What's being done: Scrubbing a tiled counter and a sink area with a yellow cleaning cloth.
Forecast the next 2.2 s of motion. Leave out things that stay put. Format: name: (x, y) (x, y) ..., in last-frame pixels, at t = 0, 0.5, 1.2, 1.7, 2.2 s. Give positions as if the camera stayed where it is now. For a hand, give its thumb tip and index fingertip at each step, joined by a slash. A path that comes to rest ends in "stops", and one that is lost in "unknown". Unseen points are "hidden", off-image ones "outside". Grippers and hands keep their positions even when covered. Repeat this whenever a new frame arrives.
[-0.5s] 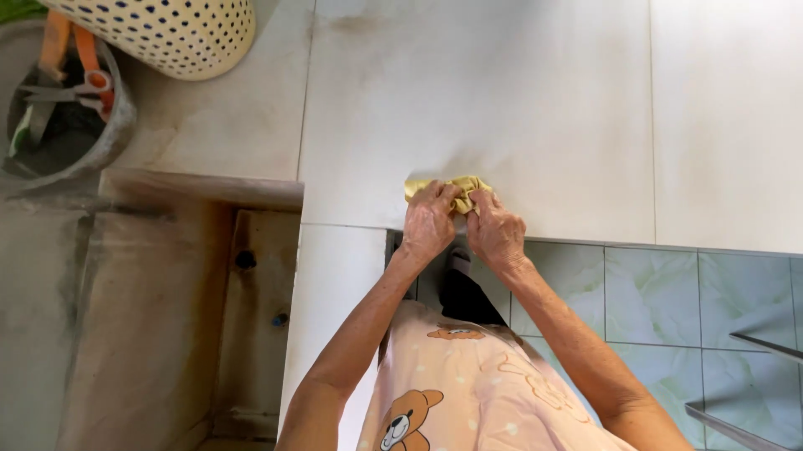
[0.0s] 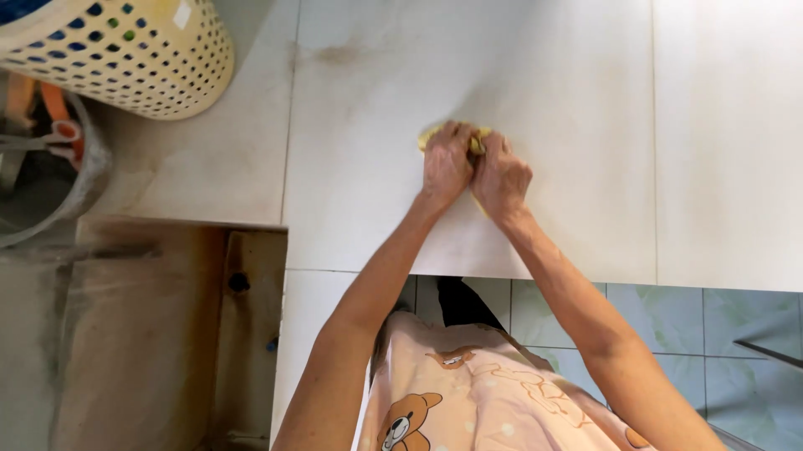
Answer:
yellow cleaning cloth: (460, 138) (477, 139) (509, 151) (525, 69) (537, 205)
left hand: (467, 146)/(473, 131) (470, 155)/(483, 133) (519, 164)/(518, 151) (534, 85)/(534, 74) (522, 220)/(546, 202)
right hand: (483, 151)/(485, 142) (503, 159)/(503, 144) (529, 169)/(533, 161) (547, 79)/(550, 79) (558, 230)/(563, 211)

